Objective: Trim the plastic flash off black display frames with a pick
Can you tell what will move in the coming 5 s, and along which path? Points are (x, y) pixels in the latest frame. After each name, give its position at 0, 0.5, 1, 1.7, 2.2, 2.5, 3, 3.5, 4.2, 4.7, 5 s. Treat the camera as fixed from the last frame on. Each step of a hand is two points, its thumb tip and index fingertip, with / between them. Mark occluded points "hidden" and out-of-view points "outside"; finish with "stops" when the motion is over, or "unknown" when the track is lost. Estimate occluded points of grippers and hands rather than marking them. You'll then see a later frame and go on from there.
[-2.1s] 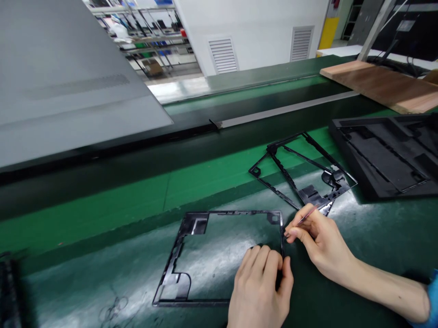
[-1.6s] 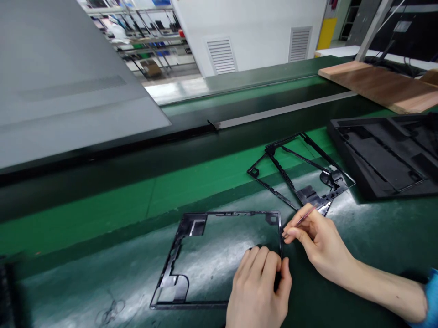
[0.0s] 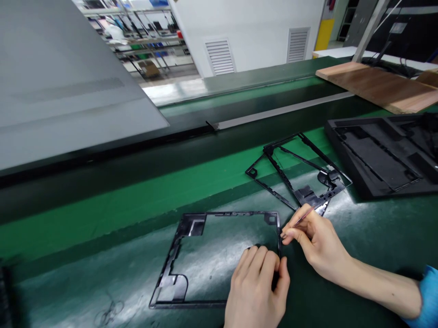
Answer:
black plastic display frame: (219, 260) (219, 260) (230, 253) (252, 199) (265, 204) (238, 215) (260, 204) (263, 209) (260, 208) (264, 209) (265, 212)
thin metal pick with pink handle: (298, 222) (299, 222) (309, 214) (345, 255) (351, 292) (364, 325) (366, 294) (358, 278) (359, 275) (356, 265) (356, 261)
left hand: (275, 257)/(276, 278) (275, 257)/(276, 279) (274, 263)/(277, 268) (282, 285)/(298, 305) (290, 293)/(305, 308) (283, 289)/(292, 304) (281, 299)/(282, 314) (299, 299)/(304, 285) (287, 296)/(296, 301) (280, 300)/(287, 319) (270, 299)/(284, 324)
right hand: (289, 226)/(293, 232) (288, 225)/(293, 232) (305, 217)/(294, 226) (333, 250)/(309, 260) (322, 281)/(310, 287) (321, 293)/(320, 305) (324, 268)/(307, 274) (321, 256)/(303, 264) (325, 250)/(308, 264) (329, 246)/(314, 266) (328, 244)/(314, 265)

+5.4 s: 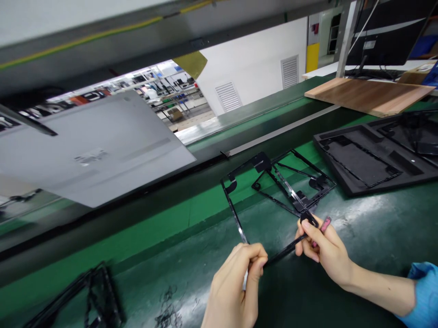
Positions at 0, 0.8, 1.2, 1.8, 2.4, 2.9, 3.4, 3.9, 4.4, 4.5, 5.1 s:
thin metal pick with pink handle: (321, 231) (318, 244) (313, 237) (314, 233) (313, 231) (312, 234) (311, 234) (306, 232) (312, 237) (313, 236) (317, 238)
left hand: (258, 257)/(266, 266) (283, 256)/(291, 257) (282, 255)/(292, 259) (282, 253)/(292, 255) (280, 252)/(292, 254) (281, 256)/(289, 267) unknown
right hand: (302, 218)/(301, 236) (298, 232)/(296, 248) (295, 232)/(295, 247) (296, 228)/(296, 243) (295, 227)/(294, 241) (294, 231)/(294, 245) (294, 231)/(290, 242) (289, 235)/(289, 236) (294, 232)/(291, 242) (295, 233)/(293, 244) (298, 234)/(295, 243)

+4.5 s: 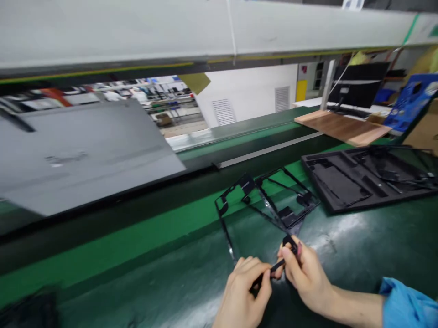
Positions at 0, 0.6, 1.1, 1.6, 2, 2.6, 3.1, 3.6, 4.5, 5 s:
black plastic display frame: (250, 228) (255, 226) (256, 226) (254, 226) (256, 226) (254, 228) (252, 225) (254, 227) (251, 230) (232, 265)
thin metal pick with pink handle: (299, 251) (303, 253) (304, 254) (304, 254) (305, 254) (304, 258) (303, 257) (304, 256) (300, 255) (287, 240)
left hand: (265, 270)/(272, 280) (268, 272)/(276, 284) (267, 272)/(275, 284) (268, 275)/(276, 287) (270, 272)/(278, 289) (272, 275)/(272, 302) (267, 273)/(275, 285) (271, 277)/(273, 299) (269, 279)/(271, 304) outside/(280, 296)
right hand: (282, 248)/(280, 260) (285, 249)/(282, 259) (285, 251)/(281, 261) (285, 252)/(281, 264) (286, 252)/(282, 264) (285, 255)/(281, 271) (286, 253)/(282, 266) (286, 253)/(281, 268) (282, 253)/(279, 268) (274, 241)/(276, 257)

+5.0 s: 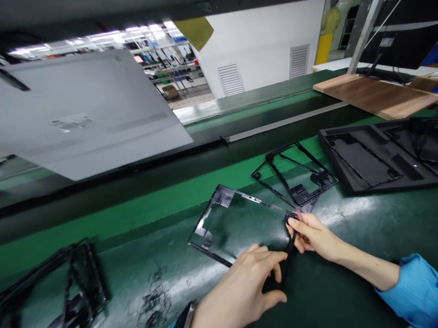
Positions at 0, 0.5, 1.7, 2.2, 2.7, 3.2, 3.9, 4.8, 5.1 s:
black plastic display frame: (243, 235) (238, 253) (240, 248) stops
thin metal pick with pink handle: (300, 218) (308, 210) (296, 223) (297, 222) (299, 219) (299, 221) (298, 221) (277, 216) (277, 222)
left hand: (284, 303)/(290, 266) (291, 277)/(279, 242) (295, 278)/(282, 223) (296, 279)/(282, 223) (297, 279)/(282, 223) (296, 277)/(282, 223) (297, 281)/(283, 224) (278, 229)/(281, 234) (278, 233)/(281, 236)
right hand: (287, 217)/(287, 232) (302, 204)/(303, 227) (290, 224)/(288, 231) (290, 224)/(290, 231) (290, 223)/(291, 228) (291, 226)/(290, 233) (291, 225)/(290, 231) (288, 220)/(280, 226) (285, 224)/(274, 223)

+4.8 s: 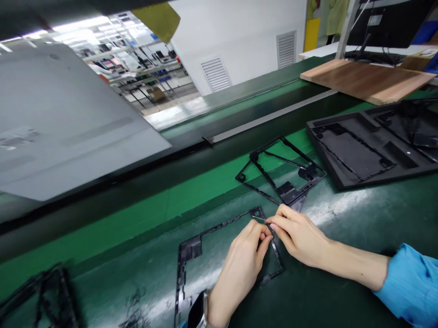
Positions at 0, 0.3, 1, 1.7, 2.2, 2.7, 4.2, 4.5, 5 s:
thin metal pick with pink handle: (264, 220) (263, 227) (262, 227) (262, 227) (289, 209) (284, 218) stops
left hand: (266, 235)/(269, 240) (266, 239)/(270, 241) (262, 237)/(264, 238) (264, 242)/(268, 246) (263, 241)/(264, 247) (274, 255)/(270, 224) stops
right hand: (275, 224)/(268, 231) (271, 229)/(261, 228) (273, 228)/(259, 224) (273, 229)/(259, 224) (280, 219)/(275, 223) (275, 228)/(275, 231) (278, 228)/(276, 235) stops

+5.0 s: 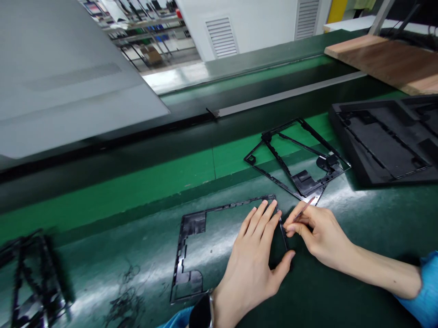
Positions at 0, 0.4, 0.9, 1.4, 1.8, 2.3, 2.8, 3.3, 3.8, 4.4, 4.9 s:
thin metal pick with pink handle: (301, 213) (301, 213) (301, 213) (300, 212) (303, 209) (273, 216) (270, 216) (273, 211) stops
left hand: (286, 248)/(285, 215) (286, 248)/(284, 216) (286, 249)/(285, 216) (286, 248)/(284, 216) (287, 248)/(285, 217) (283, 239)/(285, 239) (278, 232)/(281, 238) (280, 231)/(281, 232) (278, 232)/(281, 237) (278, 230)/(281, 232) (279, 232)/(283, 233)
right hand: (291, 221)/(292, 229) (291, 223)/(291, 230) (292, 223)/(291, 229) (292, 223)/(290, 229) (291, 218)/(293, 224) (288, 217)/(276, 219) (287, 215)/(287, 222) (284, 212)/(276, 205) (285, 212)/(279, 208) stops

